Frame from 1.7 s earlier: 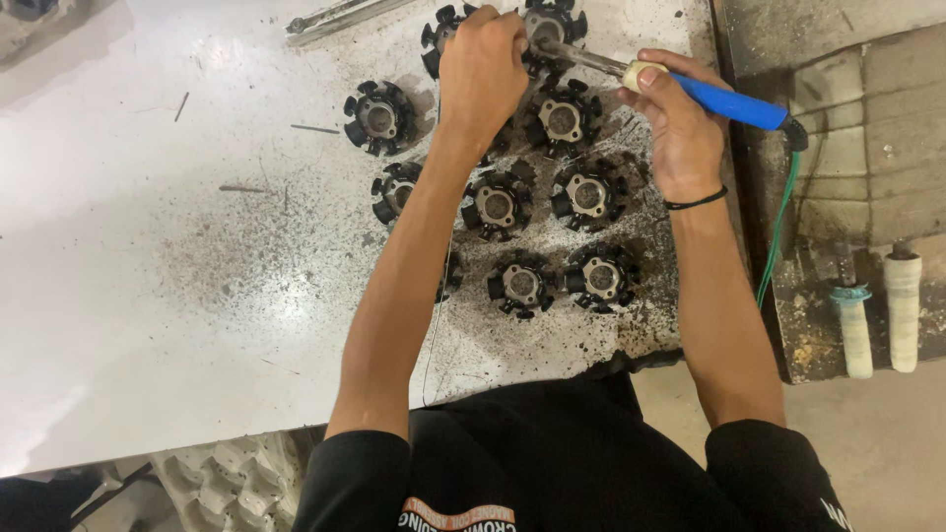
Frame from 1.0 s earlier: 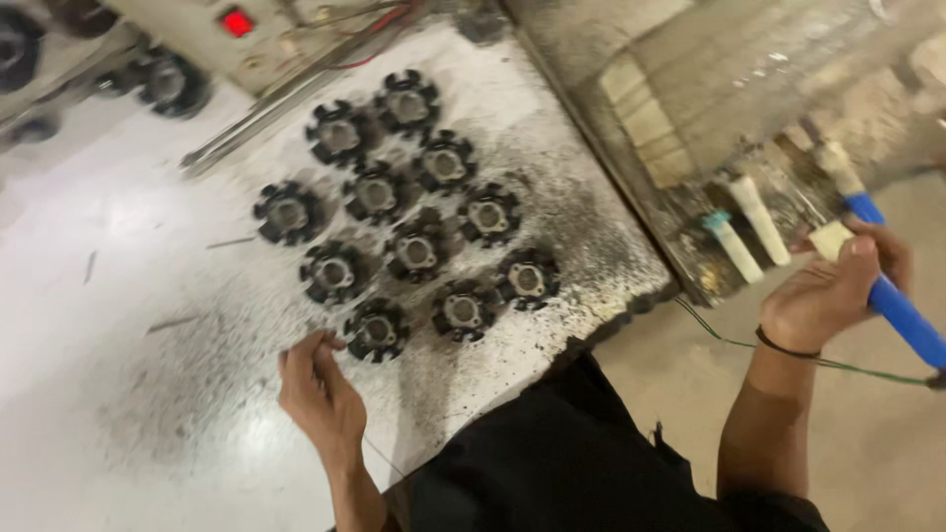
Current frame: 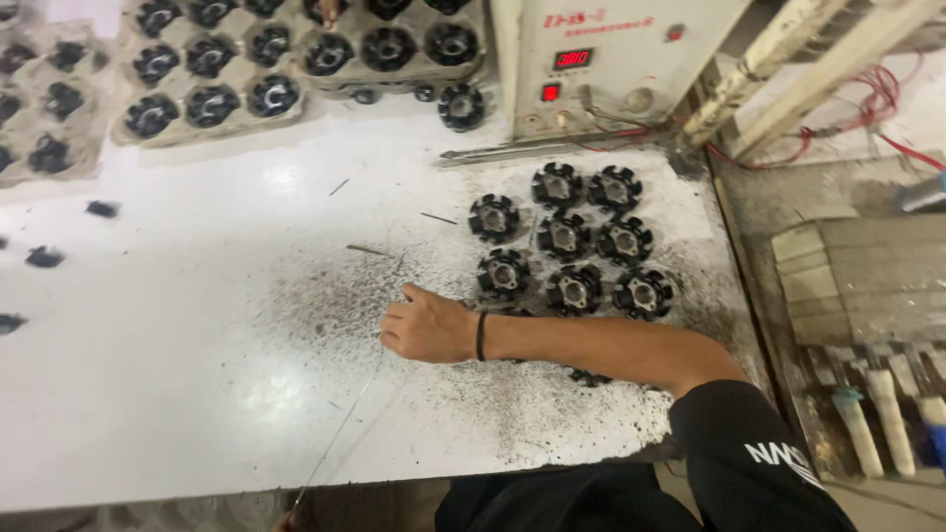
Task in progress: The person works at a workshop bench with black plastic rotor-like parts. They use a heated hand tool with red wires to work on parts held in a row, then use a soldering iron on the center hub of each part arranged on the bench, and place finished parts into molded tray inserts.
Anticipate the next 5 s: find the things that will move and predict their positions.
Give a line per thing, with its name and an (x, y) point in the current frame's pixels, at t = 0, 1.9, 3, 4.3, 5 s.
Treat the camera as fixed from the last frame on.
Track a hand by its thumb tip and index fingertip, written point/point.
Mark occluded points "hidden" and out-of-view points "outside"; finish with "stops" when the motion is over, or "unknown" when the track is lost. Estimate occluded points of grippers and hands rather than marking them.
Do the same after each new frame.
thin solder wire: (343, 421) (365, 380) stops
white probe tool with red wires: hidden hidden (777, 368) (706, 369) (699, 301)
left hand: (324, 460)/(325, 456) (507, 302)/(481, 267) (415, 332)/(411, 319) (398, 344)/(382, 313) (399, 342)/(383, 317)
right hand: (398, 336)/(410, 336) outside/(934, 137) (772, 373)/(771, 356) (692, 369)/(696, 358) (686, 303)/(691, 293)

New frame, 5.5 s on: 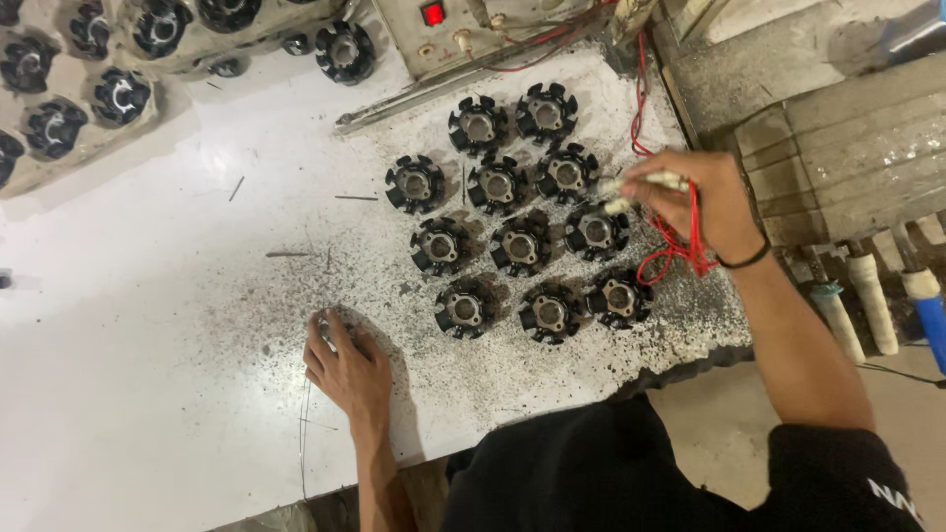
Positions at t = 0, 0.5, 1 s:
white probe tool with red wires: (643, 186) (604, 127) (571, 98)
left hand: (360, 332)/(331, 313) (360, 330)/(330, 310) outside
right hand: (625, 194)/(627, 181) (590, 135)/(592, 125) (558, 105)/(565, 91)

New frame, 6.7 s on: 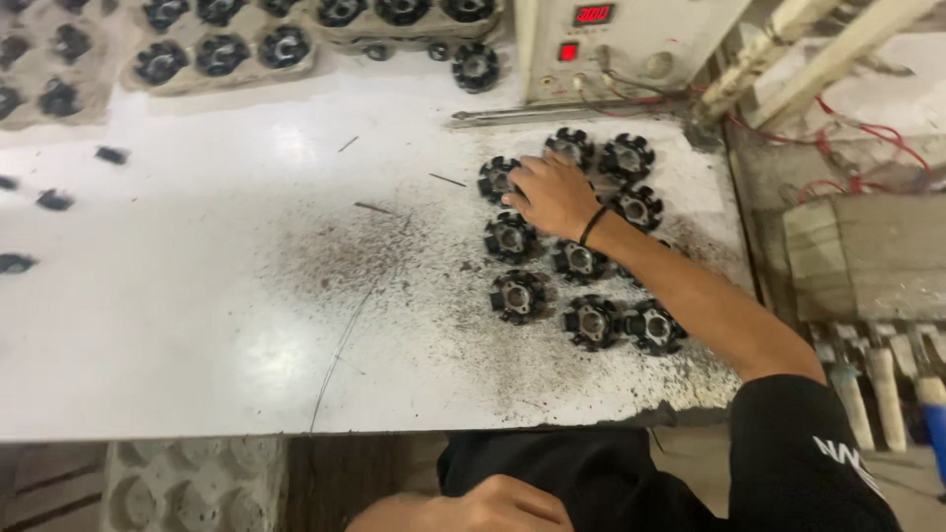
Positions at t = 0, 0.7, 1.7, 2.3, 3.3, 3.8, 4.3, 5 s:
black rotor part: (500, 179) (510, 227) (512, 248) (458, 239) (383, 127) stops
black rotor part: (569, 149) (569, 149) (569, 149) (569, 149) (569, 149) (569, 149) (565, 143) (574, 182)
black rotor part: (510, 238) (510, 236) (511, 262) (444, 256) (422, 198) (416, 195) (432, 168) (432, 168)
black rotor part: (579, 259) (579, 259) (579, 259) (579, 259) (579, 259) (579, 259) (579, 259) (467, 235)
black rotor part: (517, 296) (517, 296) (521, 268) (441, 270) (482, 212) stops
black rotor part: (591, 322) (591, 322) (591, 322) (591, 322) (499, 291) (393, 289) (425, 264) (423, 263)
clear molded plastic tray: (195, 488) outside outside (284, 278) (284, 278) (284, 278) (318, 276) (319, 271)
left hand: outside (284, 448)/(264, 442) outside (518, 332)/(513, 301) (514, 331)/(497, 307) (439, 310)/(403, 296) (500, 286)/(472, 259) (503, 259)/(479, 240)
right hand: (509, 206)/(522, 191) (500, 264)/(528, 236) (515, 288)/(517, 250) (458, 275)/(457, 245) (439, 234)/(417, 209) (444, 217)/(430, 202) (554, 170)/(574, 138) (565, 222)/(586, 188)

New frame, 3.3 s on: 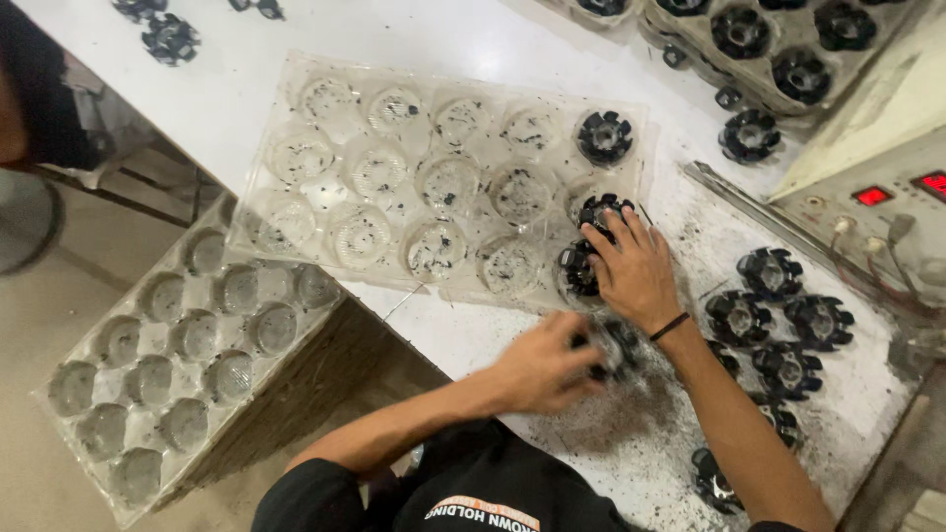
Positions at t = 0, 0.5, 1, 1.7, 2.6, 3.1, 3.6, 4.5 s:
black rotor part: (770, 273) (770, 273) (761, 270) (737, 308) (472, 133) stops
black rotor part: (817, 322) (817, 322) (817, 322) (817, 322) (817, 322) (823, 321) (786, 364) (613, 285)
black rotor part: (738, 318) (738, 318) (738, 318) (731, 320) (550, 122) (544, 128) stops
black rotor part: (786, 369) (786, 369) (786, 369) (786, 369) (786, 369) (786, 369) (777, 374) (611, 297)
black rotor part: (603, 216) (598, 208) (628, 197) stops
black rotor part: (718, 362) (718, 362) (718, 362) (620, 280) (553, 199) stops
black rotor part: (609, 349) (519, 269) (562, 272) stops
black rotor part: (720, 476) (720, 476) (720, 476) (720, 476) (720, 483) (720, 488) (715, 500) hidden
clear molded plastic tray: (443, 185) (443, 185) (474, 211) stops
left hand: (591, 389)/(593, 358) (540, 316)/(519, 280) (604, 340)/(602, 300) (626, 321)/(618, 289) (627, 434)/(643, 402) (659, 499)/(703, 479) (690, 515)/(707, 495) (771, 466)/(814, 436)
right hand: (589, 255)/(590, 221) (605, 245)/(603, 223) (727, 282)/(770, 271) (698, 333)/(742, 321) (524, 167)/(528, 140) (776, 317)/(835, 313) (740, 373)/(808, 339) (600, 325)/(609, 255)

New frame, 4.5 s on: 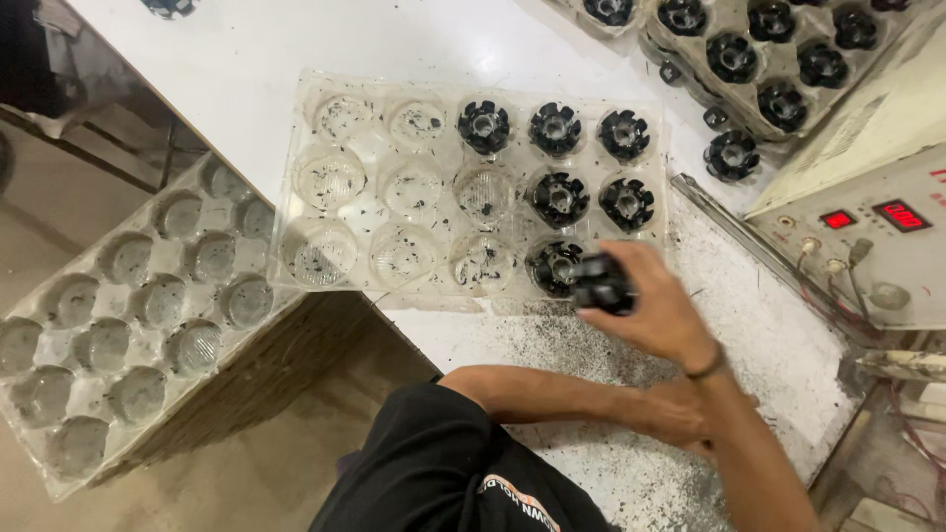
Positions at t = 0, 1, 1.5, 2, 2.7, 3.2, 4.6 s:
black rotor part: (603, 281) (474, 255) stops
black rotor part: (600, 293) (511, 221) (473, 190) stops
black rotor part: hidden (509, 172) (403, 114) stops
black rotor part: hidden (513, 192) (392, 177) (772, 4) stops
black rotor part: (732, 155) (732, 155) (732, 155) (723, 146) (386, 248) stops
clear molded plastic tray: (480, 195) (480, 195) (480, 195) (470, 190) (474, 196) (466, 193) outside
left hand: (732, 463)/(773, 436) (513, 212)/(508, 186) (420, 200)/(396, 176) (290, 231)/(269, 215) (299, 177)/(272, 159) (278, 131)/(274, 141) outside
right hand: (587, 319)/(602, 252) (730, 312)/(746, 297) (732, 246)/(739, 246) (686, 148)/(715, 143) (521, 223)/(513, 217) (650, 177)/(662, 192) (730, 59)/(740, 64)

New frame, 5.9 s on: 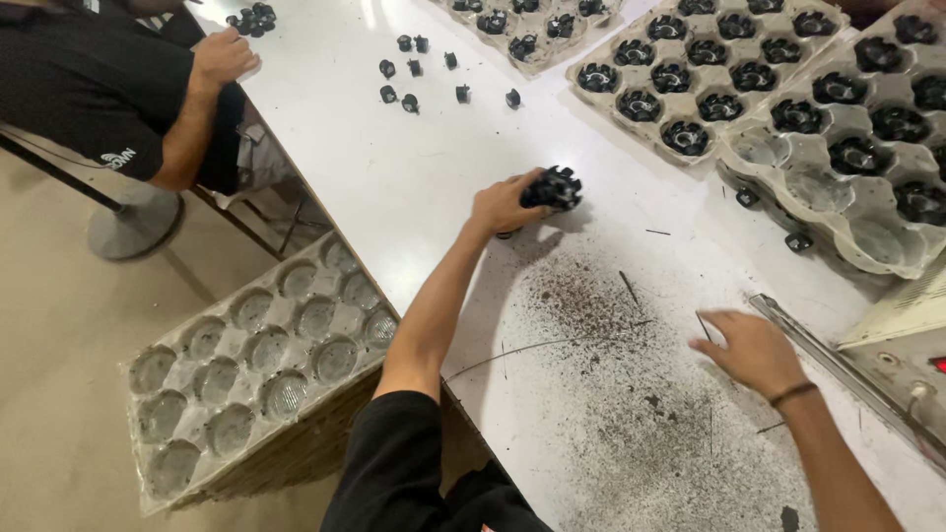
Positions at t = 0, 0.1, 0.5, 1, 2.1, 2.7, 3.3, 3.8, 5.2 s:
black rotor part: hidden hidden hidden (673, 366) (673, 366) (673, 366) (673, 366) (670, 503) outside
black rotor part: (554, 188) (594, 204) (705, 343) (785, 506) (820, 514) stops
black rotor part: hidden hidden hidden (751, 425) outside outside outside stops
black rotor part: hidden hidden hidden hidden (712, 431) outside outside stops
black rotor part: hidden hidden hidden hidden hidden hidden (685, 488) (724, 467) (726, 466)
left hand: (561, 210)/(556, 162) (592, 226)/(600, 179) (692, 361)/(716, 333) (733, 471)/(737, 437) (682, 450)/(724, 406) outside (652, 485)/(667, 465) (621, 520)/(641, 494) (664, 492)/(664, 491)
right hand: (688, 345)/(702, 315) (647, 302)/(667, 248) (686, 368)/(718, 320) (760, 508)/(779, 485) outside outside outside/(698, 510) (694, 492)/(718, 484) outside

